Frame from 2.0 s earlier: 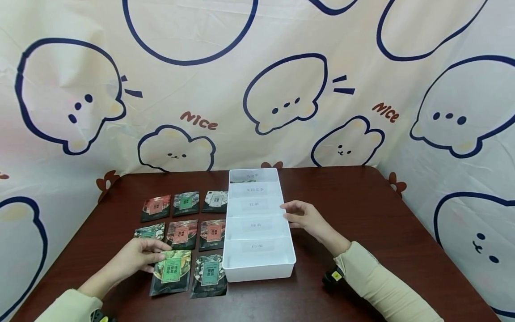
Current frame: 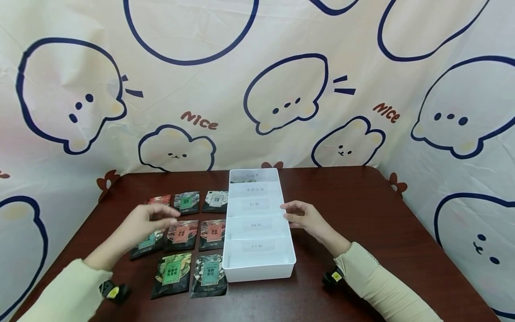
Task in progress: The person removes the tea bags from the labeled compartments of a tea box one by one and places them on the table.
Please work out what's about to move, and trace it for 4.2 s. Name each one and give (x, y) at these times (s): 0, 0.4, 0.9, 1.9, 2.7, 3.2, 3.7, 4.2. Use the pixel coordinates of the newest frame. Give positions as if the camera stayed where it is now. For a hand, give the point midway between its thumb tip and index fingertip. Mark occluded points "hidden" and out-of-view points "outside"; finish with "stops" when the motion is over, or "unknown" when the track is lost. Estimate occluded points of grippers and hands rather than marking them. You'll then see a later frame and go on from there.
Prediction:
green and yellow tea bag: (244, 181) (244, 181) (244, 181) (244, 180) (242, 174) (241, 162) (230, 166) (200, 181)
left hand: (174, 217) (202, 172) (224, 167) (231, 182) (227, 168) (224, 150) (211, 150) (182, 164)

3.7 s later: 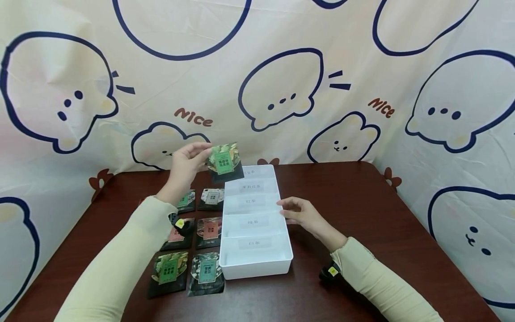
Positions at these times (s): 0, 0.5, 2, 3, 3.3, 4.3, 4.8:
green and yellow tea bag: (225, 163) (195, 179) (132, 266) (130, 272) stops
left hand: (206, 147) (176, 162) (122, 245) (120, 254) (122, 256) stops

